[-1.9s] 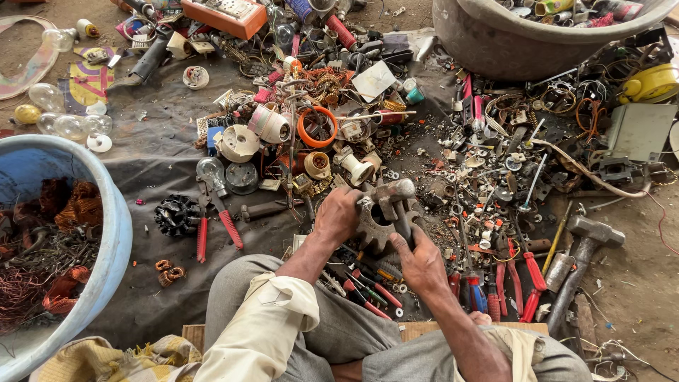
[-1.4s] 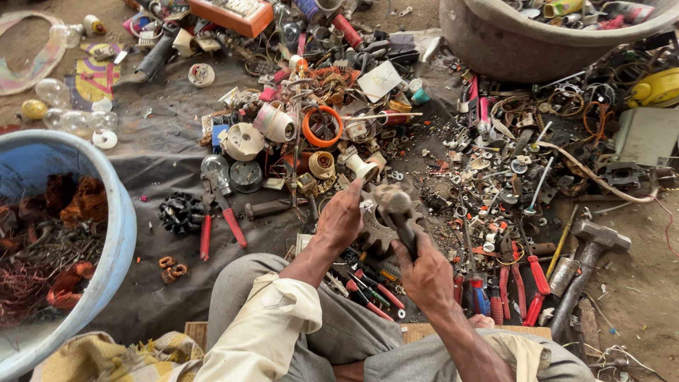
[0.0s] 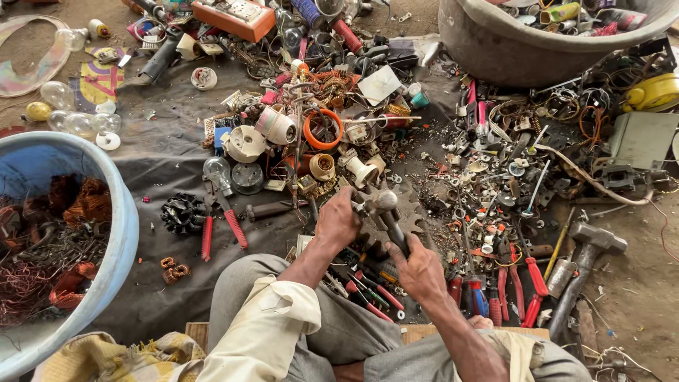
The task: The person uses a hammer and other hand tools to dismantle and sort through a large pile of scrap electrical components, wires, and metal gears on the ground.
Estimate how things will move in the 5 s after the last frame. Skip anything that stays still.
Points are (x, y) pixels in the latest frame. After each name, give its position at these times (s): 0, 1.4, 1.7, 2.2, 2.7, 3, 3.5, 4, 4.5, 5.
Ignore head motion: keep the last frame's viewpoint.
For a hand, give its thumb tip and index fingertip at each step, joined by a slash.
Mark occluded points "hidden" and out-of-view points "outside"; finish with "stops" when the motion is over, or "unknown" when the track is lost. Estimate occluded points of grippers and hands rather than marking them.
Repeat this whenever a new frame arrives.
small hammer with dark handle: (394, 226) (403, 213) (403, 213) (403, 213) (406, 219) (397, 221) (392, 216) (402, 212) (399, 216) (387, 220)
small silvery metal component: (359, 206) (384, 223) (386, 217) (356, 204) (360, 205) (359, 205) (359, 205) (357, 203) (363, 207) (353, 205)
left hand: (349, 212)/(354, 195) (378, 213)/(379, 226) (381, 225)/(385, 221) (354, 214)/(356, 213) (356, 214)/(352, 208) (353, 210)/(352, 209) (353, 206)/(352, 212) (351, 211)/(355, 205) (353, 212)/(358, 200) (346, 216)/(346, 190)
right hand: (388, 244)/(401, 247) (392, 231)/(389, 221) (391, 230)/(389, 224) (404, 237)/(421, 221) (405, 236)/(406, 237) (396, 238)/(408, 228) (395, 240)/(409, 213) (401, 229)/(413, 208) (396, 239)/(410, 219) (395, 244)/(403, 217)

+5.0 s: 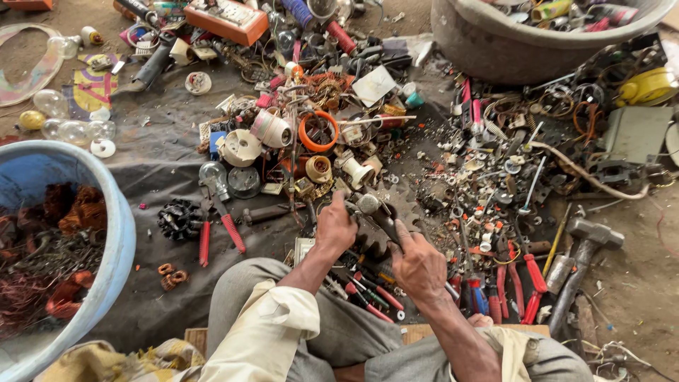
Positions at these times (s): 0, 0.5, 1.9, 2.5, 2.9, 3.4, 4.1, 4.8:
small hammer with dark handle: (385, 223) (403, 216) stops
small silvery metal component: (351, 207) (358, 207) (389, 229) stops
left hand: (344, 219)/(343, 192) (344, 215)/(347, 190) (382, 228)/(386, 227) (379, 225)/(381, 220) (381, 227)/(386, 222) (380, 226)/(382, 225) stops
right hand: (393, 246)/(402, 219) (395, 235)/(405, 213) (401, 223)/(395, 225) (391, 232)/(385, 231) (398, 225)/(391, 226) (398, 225)/(389, 223) (396, 231)/(393, 222) (393, 230)/(393, 231)

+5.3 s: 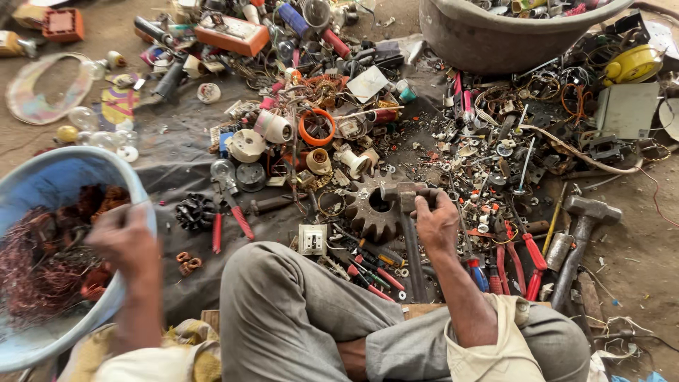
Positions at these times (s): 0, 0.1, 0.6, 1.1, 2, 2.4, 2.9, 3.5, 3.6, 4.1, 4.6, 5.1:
small silvery metal component: hidden hidden hidden (376, 224) (367, 216) (359, 208) hidden hidden hidden hidden hidden hidden
left hand: (140, 207)/(138, 206) (116, 233)/(105, 234) (358, 211)/(365, 198) (362, 213)/(373, 210) (363, 218)/(365, 216) (361, 214)/(358, 210) (334, 195)/(333, 193) (325, 186)/(330, 190) (326, 184)/(331, 189) (323, 182)/(328, 186) (315, 183)/(324, 188) (314, 183)/(325, 187)
right hand: (420, 197)/(419, 194) (422, 201)/(423, 198) (409, 232)/(419, 221) (378, 231)/(380, 222) (393, 222)/(399, 213) (398, 234)/(408, 230) (392, 227)/(393, 235) (386, 236)/(397, 223) (391, 230)/(402, 212) (386, 234)/(396, 230) (389, 236)/(406, 240) (380, 233)/(397, 237)

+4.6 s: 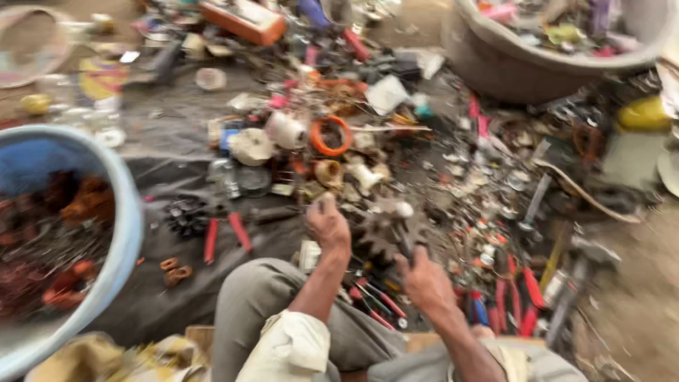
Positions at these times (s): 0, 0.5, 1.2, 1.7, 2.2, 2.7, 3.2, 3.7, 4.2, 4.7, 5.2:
small hammer with dark handle: (403, 233) (405, 237) (398, 229) (421, 224) (403, 235) (403, 233) (403, 237) (436, 237) (427, 231) (433, 231) (440, 242)
left hand: (329, 188)/(336, 193) (328, 188)/(338, 192) (329, 191)/(335, 193) (374, 227)/(367, 221) (368, 222)/(369, 217) (367, 222)/(368, 219) (365, 223)/(369, 222) (358, 213)/(358, 208) (376, 218)/(377, 214) (377, 225)/(375, 223) (370, 222)/(370, 222)
right hand: (402, 251)/(418, 255) (396, 249)/(411, 253) (397, 256)/(413, 259) (413, 242)/(418, 250) (397, 254)/(413, 256) (399, 253)/(415, 254) (400, 256)/(415, 259) (420, 245)/(424, 255) (419, 250)/(436, 244) (422, 246)/(437, 232) (394, 247)/(397, 245)

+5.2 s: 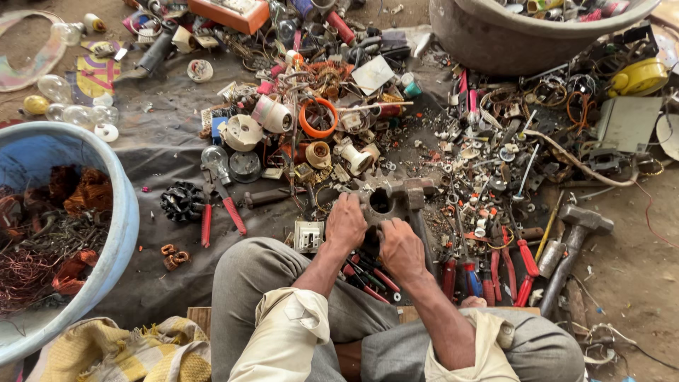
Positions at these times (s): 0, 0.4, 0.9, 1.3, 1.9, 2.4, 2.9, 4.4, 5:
left hand: (357, 205)/(357, 206) (390, 227)/(388, 224) (342, 188)/(346, 178) (345, 192)/(351, 179) (362, 204)/(375, 193) (343, 191)/(348, 186) (307, 175)/(307, 167) (315, 182)/(313, 185) (325, 170)/(320, 170)
right hand: (381, 228)/(384, 226) (397, 223)/(389, 221) (386, 211)/(376, 206) (239, 227)/(241, 194) (407, 242)/(408, 232) (429, 224)/(429, 225) (416, 229)/(420, 216) (446, 205)/(438, 203) (422, 218)/(418, 212)

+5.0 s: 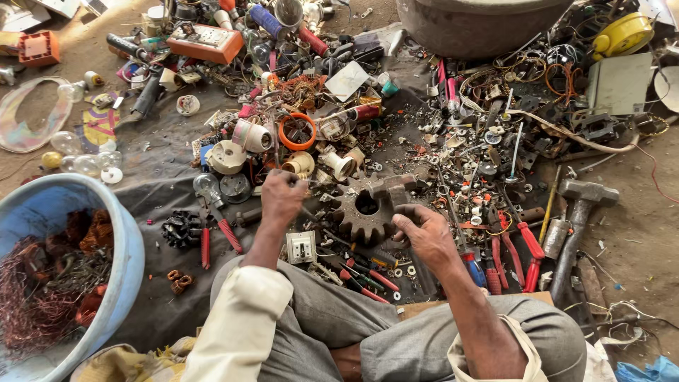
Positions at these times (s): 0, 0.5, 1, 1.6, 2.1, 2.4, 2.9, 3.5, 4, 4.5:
flexible ribbed brass strip: hidden (348, 216) (350, 217) (346, 217) (354, 225) (358, 231) (318, 229) (341, 232) (333, 229) (352, 241)
left hand: (303, 182)/(299, 182) (326, 201)/(334, 197) (337, 198)/(347, 193) (330, 193)/(331, 191) (367, 213)/(372, 224) (359, 203)/(365, 216) (301, 165)/(306, 167) (319, 179)/(345, 194) (288, 167)/(317, 179) (365, 236)/(368, 224)
right hand: (397, 217)/(395, 211) (360, 239)/(365, 204) (353, 248)/(352, 234) (375, 231)/(369, 229) (373, 229)/(367, 233) (372, 228)/(368, 237) (356, 268)/(350, 271) (360, 252)/(349, 225) (357, 249)/(352, 246) (380, 229)/(372, 232)

